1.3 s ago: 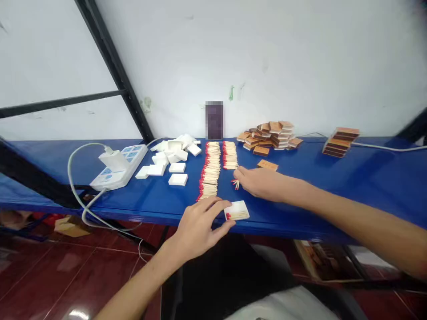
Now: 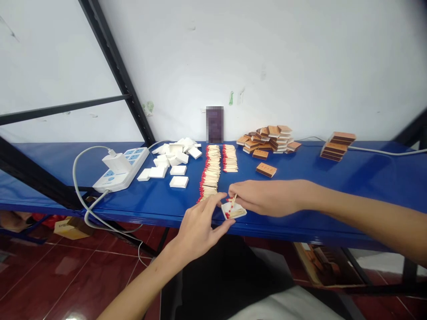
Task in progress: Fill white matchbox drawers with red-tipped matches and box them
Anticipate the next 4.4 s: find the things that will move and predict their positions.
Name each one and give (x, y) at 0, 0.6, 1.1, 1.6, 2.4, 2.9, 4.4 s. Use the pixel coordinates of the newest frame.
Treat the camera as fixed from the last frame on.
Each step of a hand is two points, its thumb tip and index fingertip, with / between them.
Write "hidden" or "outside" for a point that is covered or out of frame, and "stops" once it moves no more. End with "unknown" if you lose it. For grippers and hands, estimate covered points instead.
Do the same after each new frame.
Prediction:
small bunch of red-tipped matches: (232, 204) (233, 211) (234, 212) (235, 211) (234, 209) (236, 212) hidden
left hand: (231, 219)/(226, 196) (233, 221)/(230, 210) (233, 221)/(232, 208) (232, 220)/(231, 209) (231, 220)/(229, 202) (231, 223)/(230, 206) (231, 221)/(235, 208)
right hand: (239, 203)/(245, 208) (238, 213)/(239, 218) (241, 214)/(236, 213) (240, 200)/(237, 203) (240, 205)/(233, 202) (237, 212)/(235, 209) (236, 175)/(236, 178)

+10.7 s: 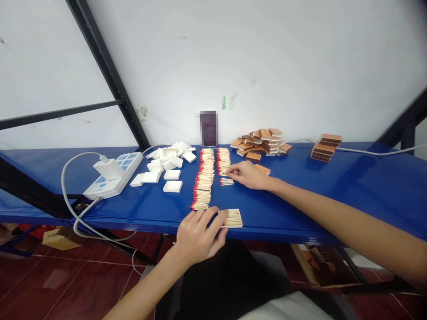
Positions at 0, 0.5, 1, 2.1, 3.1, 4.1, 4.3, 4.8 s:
small bunch of red-tipped matches: (227, 181) (227, 181) (226, 181) (227, 186) (231, 188) (228, 193) stops
left hand: (223, 226)/(226, 213) (224, 226)/(226, 214) (224, 227)/(226, 214) (224, 227)/(226, 213) (224, 225)/(226, 212) (223, 224)/(221, 201) (224, 224)/(221, 201) (220, 222)/(219, 198)
right hand: (228, 175)/(226, 177) (228, 174)/(225, 176) (225, 176)/(226, 178) (227, 186)/(232, 190) (235, 188)/(233, 189) (238, 190)/(230, 193) (240, 191)/(230, 192) (229, 194)/(225, 196)

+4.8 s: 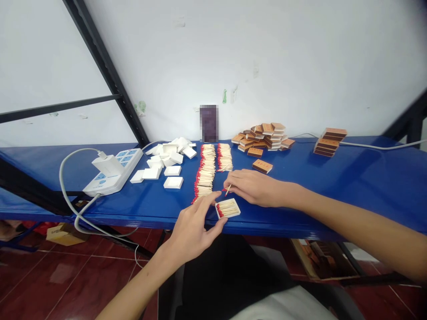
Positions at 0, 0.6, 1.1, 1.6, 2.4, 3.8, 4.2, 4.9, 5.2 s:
small bunch of red-tipped matches: (228, 189) (227, 205) (227, 207) (228, 208) hidden hidden hidden hidden hidden
left hand: (222, 218)/(221, 194) (223, 217)/(220, 194) (223, 217)/(222, 197) (224, 217)/(225, 210) (224, 218)/(225, 202) (223, 218)/(220, 196) (224, 218)/(226, 207) stops
right hand: (231, 190)/(227, 192) (229, 206)/(225, 206) (228, 213)/(224, 214) (230, 196)/(228, 199) (239, 195)/(241, 195) (233, 209)/(235, 211) (230, 206)/(235, 204) (228, 211)/(227, 204) (226, 203)/(227, 200)

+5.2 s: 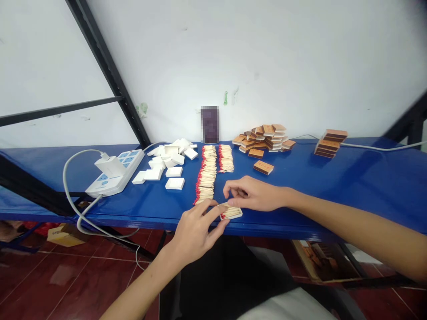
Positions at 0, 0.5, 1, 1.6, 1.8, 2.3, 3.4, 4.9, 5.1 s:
small bunch of red-tipped matches: hidden (226, 170) (229, 175) (231, 180) stops
right hand: (228, 204)/(229, 201) (231, 173)/(226, 172) (231, 175)/(228, 176) (233, 181)/(232, 181) (233, 182)/(232, 182) (234, 170)/(234, 172) (238, 172)/(239, 175) (238, 177)/(231, 179) (237, 179)/(232, 180)

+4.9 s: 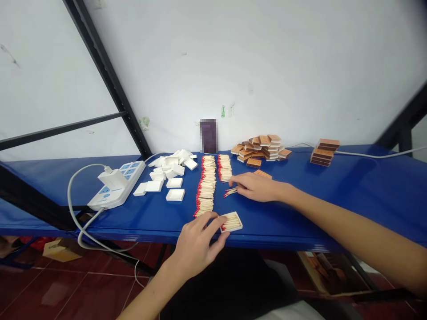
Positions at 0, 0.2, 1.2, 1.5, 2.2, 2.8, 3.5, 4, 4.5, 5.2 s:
small bunch of red-tipped matches: (232, 191) (232, 192) (230, 193) (229, 194) (229, 195) (228, 197) (229, 198) (229, 197) (227, 202) (228, 202)
right hand: (237, 188)/(231, 190) (236, 190)/(231, 191) (233, 191)/(235, 191) (232, 192)/(234, 191) (229, 193)/(233, 190) (226, 197)/(231, 191) (227, 199)/(230, 190) (226, 203)/(231, 190) (231, 206)/(228, 201) (232, 209)/(231, 210)

